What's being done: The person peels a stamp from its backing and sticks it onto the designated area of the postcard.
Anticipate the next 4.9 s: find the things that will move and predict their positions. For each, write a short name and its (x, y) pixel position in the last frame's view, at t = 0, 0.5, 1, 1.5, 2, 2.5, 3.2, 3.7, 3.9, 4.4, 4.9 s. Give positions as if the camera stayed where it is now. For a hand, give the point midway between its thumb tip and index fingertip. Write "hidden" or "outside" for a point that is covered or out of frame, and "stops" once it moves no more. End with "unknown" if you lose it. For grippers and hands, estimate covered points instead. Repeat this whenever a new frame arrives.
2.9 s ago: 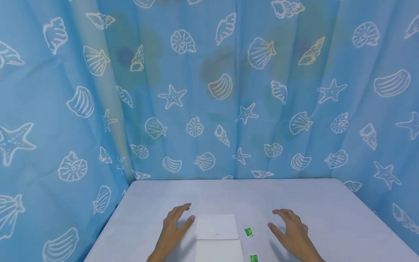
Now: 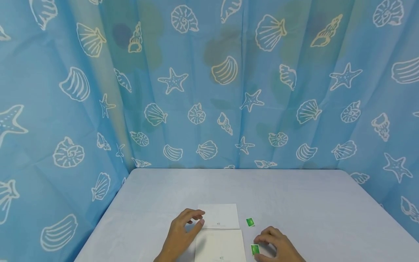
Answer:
green postage stamp: (255, 249) (255, 249) (255, 247) (256, 240) (253, 237) (253, 236) (252, 235) (251, 236) (249, 237) (248, 238) (246, 239)
left hand: (208, 213) (209, 214) (209, 214) (210, 215) (214, 218) (217, 220) (222, 224) (224, 226) (225, 227) (228, 229) (231, 231)
right hand: (254, 245) (254, 245) (255, 243) (256, 237) (256, 233) (255, 232) (254, 230) (253, 231) (252, 231) (251, 232) (249, 233)

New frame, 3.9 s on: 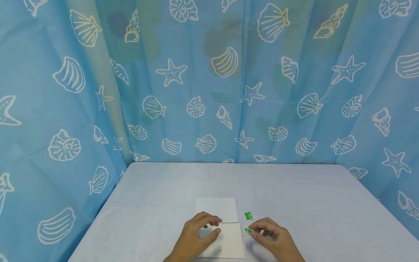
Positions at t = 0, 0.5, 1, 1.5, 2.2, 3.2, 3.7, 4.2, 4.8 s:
green postage stamp: (248, 231) (246, 232) (245, 233) (243, 234) (239, 237) (237, 240) (237, 240) (237, 237) (237, 234)
left hand: (224, 221) (227, 224) (230, 225) (231, 227) (235, 231) stops
right hand: (251, 226) (249, 226) (248, 227) (247, 229) (244, 230) (242, 233) (242, 233) (243, 236) (245, 229)

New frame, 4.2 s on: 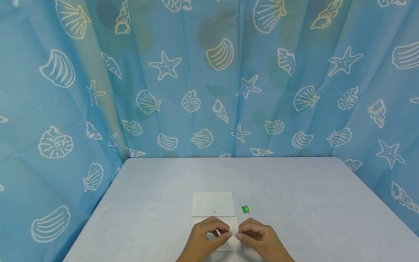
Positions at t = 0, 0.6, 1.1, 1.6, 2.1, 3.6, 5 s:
small white stamp backing paper: hidden hidden hidden hidden hidden (234, 231) (247, 219)
right hand: (240, 230) (241, 223) (238, 228) (237, 230) (236, 231) (238, 229) (251, 218)

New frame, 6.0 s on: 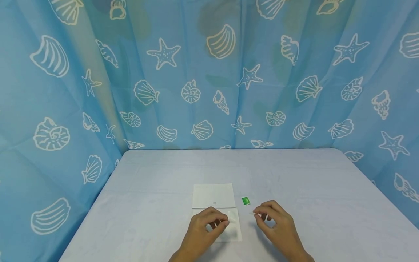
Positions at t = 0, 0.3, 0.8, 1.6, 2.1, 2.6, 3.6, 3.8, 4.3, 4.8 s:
green postage stamp: (232, 218) (232, 218) (232, 218) (232, 218) (232, 218) (231, 217) (234, 222) (235, 224) stops
small white stamp backing paper: (252, 213) (251, 213) (249, 216) (249, 226) (250, 226) hidden hidden hidden hidden hidden
right hand: (256, 211) (256, 212) (255, 215) (254, 221) (254, 219) (248, 214) (242, 221) stops

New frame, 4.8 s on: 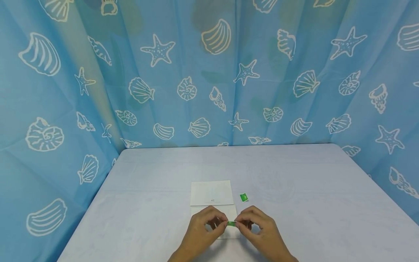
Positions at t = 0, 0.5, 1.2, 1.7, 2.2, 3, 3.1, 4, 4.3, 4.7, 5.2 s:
green postage stamp: (232, 223) (233, 222) (234, 222) (233, 222) (233, 222) (234, 220) (235, 219) (235, 210) (235, 207) (237, 202) (236, 197)
left hand: (230, 218) (230, 217) (209, 199) (202, 195) (199, 193) stops
right hand: (237, 220) (238, 218) (239, 217) (238, 218) (239, 218) (239, 216) (240, 214) (241, 207) (241, 204) (242, 199) (241, 194)

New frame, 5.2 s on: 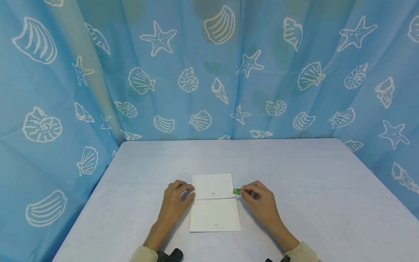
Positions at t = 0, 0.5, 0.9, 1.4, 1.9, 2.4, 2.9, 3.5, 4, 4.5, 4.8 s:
green postage stamp: (237, 191) (236, 189) (235, 186) (233, 183) (231, 180) stops
right hand: (242, 189) (241, 186) (239, 183) (238, 180) (236, 177) (233, 177) (233, 176) (233, 178) (233, 177) stops

